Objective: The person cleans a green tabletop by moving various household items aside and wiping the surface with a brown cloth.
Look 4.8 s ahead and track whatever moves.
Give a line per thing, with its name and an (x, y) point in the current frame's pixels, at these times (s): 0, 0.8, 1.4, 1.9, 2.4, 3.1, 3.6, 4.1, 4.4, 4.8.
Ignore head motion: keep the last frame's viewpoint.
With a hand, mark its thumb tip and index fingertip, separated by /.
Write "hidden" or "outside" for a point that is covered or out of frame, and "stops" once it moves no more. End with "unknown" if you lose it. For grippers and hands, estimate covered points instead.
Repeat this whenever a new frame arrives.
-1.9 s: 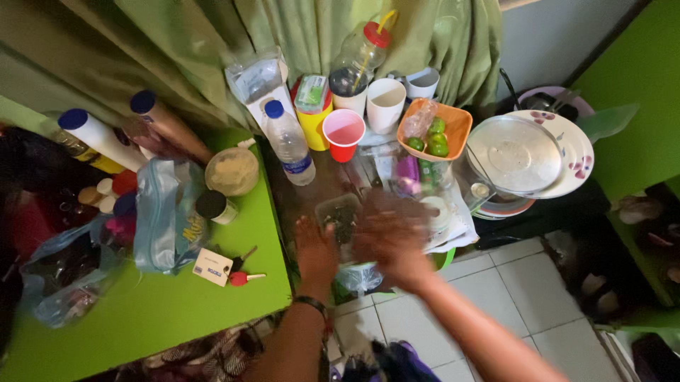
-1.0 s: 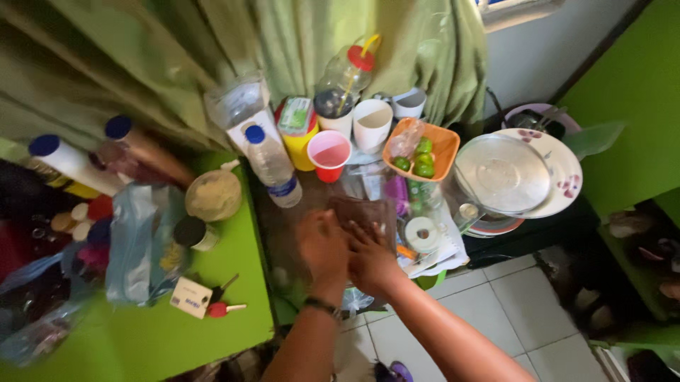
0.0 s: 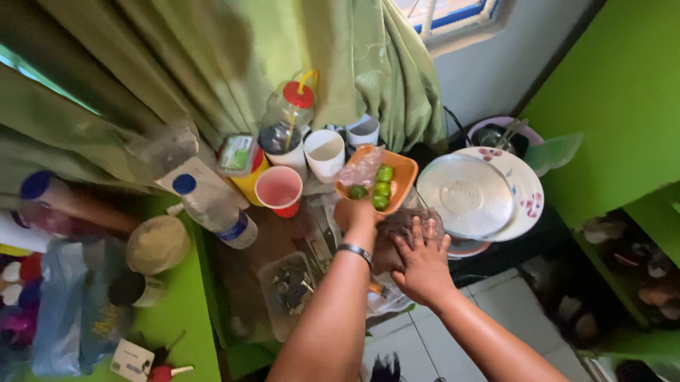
brown cloth: (406, 233) (320, 243) (358, 227) (348, 217) (334, 178) (331, 211) (331, 179) (353, 246) (352, 241) (355, 238)
orange bowl of limes: (376, 180) (394, 182) (401, 176) stops
tall white mug: (324, 154) (324, 154) (329, 154) (304, 156) (276, 145) (286, 139) (283, 139) (340, 145) (340, 144) (334, 144)
left hand: (370, 191)/(366, 203) (386, 195)/(384, 196) (346, 185)/(329, 169) (287, 155)/(302, 178) (268, 148)/(281, 174) (282, 138)/(295, 168) (284, 140)/(299, 156) (335, 150)/(345, 160) (332, 156)/(340, 163) (327, 153)/(338, 164)
right hand: (396, 273)/(394, 232) (311, 294)/(309, 252) (354, 275)/(347, 242) (337, 248)/(349, 217) (313, 195)/(316, 162) (307, 226)/(312, 196) (293, 186)/(302, 160) (334, 276)/(330, 237) (343, 271)/(333, 233) (346, 278)/(333, 236)

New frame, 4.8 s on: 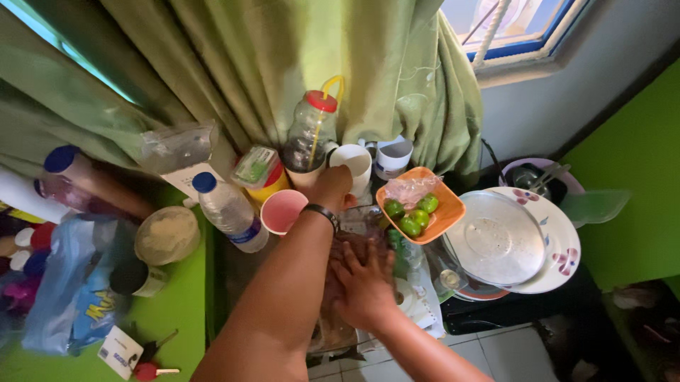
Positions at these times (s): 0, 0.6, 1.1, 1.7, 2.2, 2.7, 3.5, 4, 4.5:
brown cloth: (356, 265) (376, 265) (418, 244) (375, 265) (394, 258) (341, 229) (343, 246) (351, 243) (354, 249)
orange bowl of limes: (420, 206) (417, 202) (408, 179) (407, 202) stops
tall white mug: (351, 168) (347, 180) (347, 180) (347, 180) (347, 180) (347, 180) (347, 180) (345, 187) (347, 181)
red plastic cup: (284, 212) (284, 212) (284, 212) (284, 212) (292, 222) (289, 210) (354, 164) (357, 161) (350, 163)
left hand: (341, 170)/(350, 183) (384, 196)/(385, 205) (387, 187)/(388, 180) (383, 207)/(388, 206) (302, 219)/(323, 240) (283, 224)/(285, 231) (338, 183)/(339, 191) (356, 182)/(340, 178) (367, 179)/(331, 159)
right hand: (341, 305)/(335, 259) (333, 296)/(345, 251) (416, 272)/(416, 248) (330, 317)/(333, 263) (379, 288)/(380, 253) (311, 253)/(317, 222) (328, 272)/(324, 239) (301, 266)/(328, 215) (299, 271)/(320, 225)

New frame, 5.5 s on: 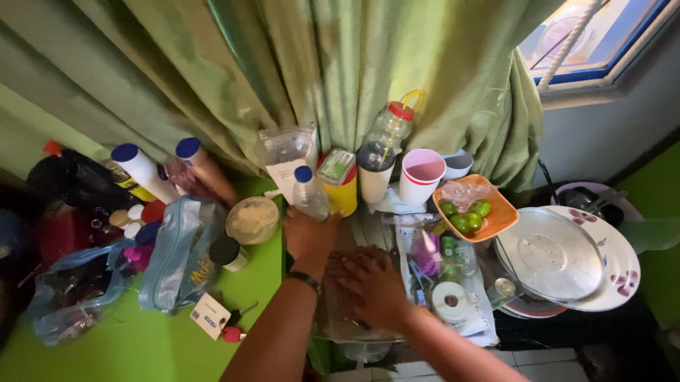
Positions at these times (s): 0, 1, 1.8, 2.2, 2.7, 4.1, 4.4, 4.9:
brown cloth: (359, 274) (383, 224) (333, 277) (363, 270) (404, 260) (322, 200) (322, 245) (335, 290)
clear water bottle with blue cap: (310, 199) (296, 204) (283, 207) (391, 184) (422, 192) (412, 188) stops
tall white cardboard box: (289, 162) (289, 162) (289, 162) (289, 162) (289, 162) (230, 161) (257, 161) (291, 174)
left hand: (339, 217)/(291, 210) (318, 215)/(288, 205) (304, 212)/(281, 200) (405, 207)/(375, 193) (416, 211)/(386, 200) (250, 163)/(231, 146) (286, 162)/(245, 147) (314, 178)/(265, 174)
right hand: (352, 308)/(342, 274) (360, 234)/(364, 214) (332, 292)/(320, 270) (340, 307)/(327, 279) (380, 284)/(370, 252) (300, 219)/(306, 192) (305, 278)/(304, 248) (320, 326)/(310, 291)

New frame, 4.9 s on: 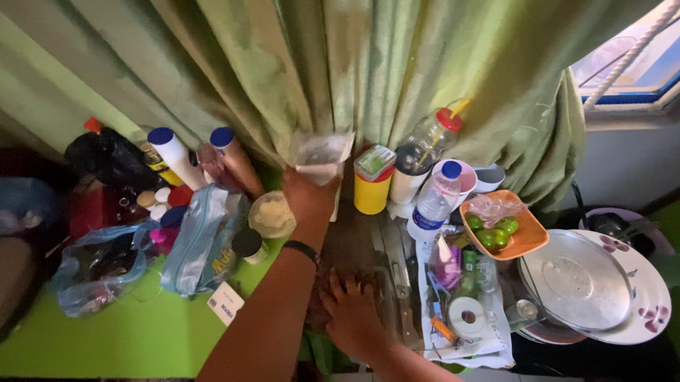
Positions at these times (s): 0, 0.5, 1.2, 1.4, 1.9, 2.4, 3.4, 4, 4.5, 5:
brown cloth: (345, 292) (383, 295) (398, 287) (387, 261) (367, 194) (370, 210) (412, 260) (393, 299) (496, 275) (404, 306)
yellow canister with red lid and small packet: (373, 179) (378, 173) (385, 200) (369, 201) (323, 212) (322, 210) (370, 178) stops
left hand: (336, 177)/(287, 167) (396, 198)/(360, 176) (397, 212)/(367, 189) (382, 220)/(351, 188) (332, 229)/(301, 199) (333, 223)/(297, 192) (373, 203)/(350, 201) (422, 234)/(402, 236) (383, 248)/(381, 250) (443, 220)/(415, 215)
right hand: (328, 327)/(320, 290) (372, 336)/(359, 297) (387, 323)/(380, 281) (367, 275)/(370, 248) (351, 210)/(348, 188) (350, 228)/(347, 207) (397, 289)/(390, 255) (353, 331)/(349, 297) (476, 285)/(482, 260) (380, 344)/(374, 317)

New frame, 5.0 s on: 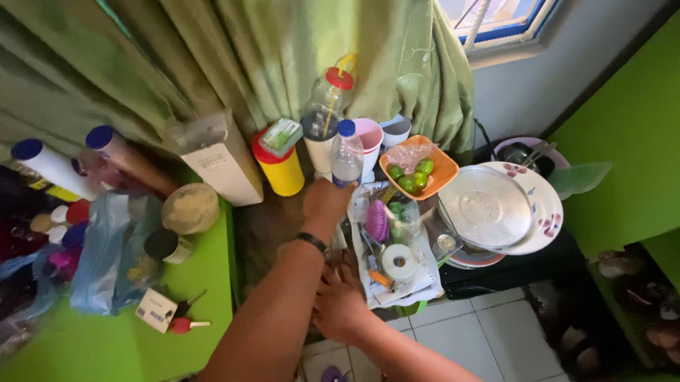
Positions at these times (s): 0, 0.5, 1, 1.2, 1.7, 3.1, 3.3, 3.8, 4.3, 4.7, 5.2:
brown cloth: (335, 278) (428, 231) (436, 232) (440, 242) (424, 196) (437, 194) (438, 183) (412, 157) (423, 213) (430, 225) (428, 224)
orange bowl of limes: (419, 168) (416, 170) (420, 175) (410, 194) (299, 237) (287, 236) stops
short pale blue-white mug: (394, 131) (394, 131) (394, 131) (394, 131) (394, 131) (418, 142) (426, 150) (398, 125) (406, 137) (406, 132) (407, 137)
left hand: (359, 187)/(335, 188) (415, 174)/(405, 179) (401, 198)/(400, 190) (380, 216)/(384, 205) (278, 244)/(278, 249) (422, 154)/(413, 154) (431, 155)/(419, 153) (404, 133)/(393, 133) (413, 144)/(401, 139) (409, 140)/(398, 136) (425, 151)/(400, 153)
right hand: (314, 319)/(307, 295) (428, 257)/(418, 228) (432, 250)/(427, 221) (432, 252)/(430, 230) (409, 211)/(412, 191) (409, 215)/(410, 202) (402, 182)/(404, 173) (385, 145)/(397, 141) (383, 226)/(392, 196) (391, 245)/(394, 215) (399, 242)/(400, 216)

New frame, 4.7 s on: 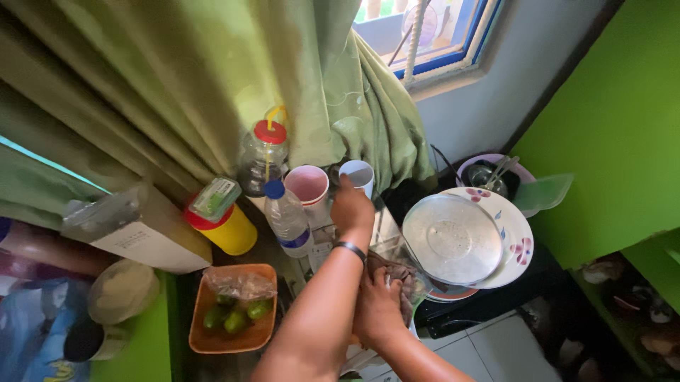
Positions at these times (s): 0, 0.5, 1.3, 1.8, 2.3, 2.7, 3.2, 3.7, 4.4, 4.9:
brown cloth: (388, 284) (386, 282) (381, 281) (393, 281) (392, 280) (384, 232) (379, 286) (379, 289) (423, 319) (326, 322)
orange bowl of limes: (234, 309) (234, 309) (234, 309) (234, 309) (234, 309) (234, 309) (234, 309) (254, 325) (365, 254) (369, 253)
tall white mug: (311, 203) (311, 203) (324, 195) (327, 200) (322, 205) stops
red plastic cup: (307, 185) (307, 185) (321, 177) (325, 184) (318, 186) stops
clear water bottle with blue cap: (287, 219) (287, 219) (287, 219) (287, 219) (287, 219) (285, 221) (278, 232) (281, 233) (281, 233) (257, 248)
left hand: (361, 188)/(349, 185) (379, 198)/(356, 199) (345, 184)/(303, 202) (352, 190)/(322, 207) (357, 209)/(337, 215) (317, 246)/(307, 256) (297, 253)/(265, 240) (258, 288)/(238, 291) (331, 243)/(337, 264) (276, 262)/(242, 243)
right hand: (345, 312)/(348, 275) (356, 305)/(356, 274) (357, 311)/(354, 273) (348, 311)/(353, 274) (359, 304)/(356, 272) (366, 250)/(362, 227) (363, 314)/(358, 281) (364, 310)/(361, 279) (398, 321)/(418, 299) (311, 350)/(312, 318)

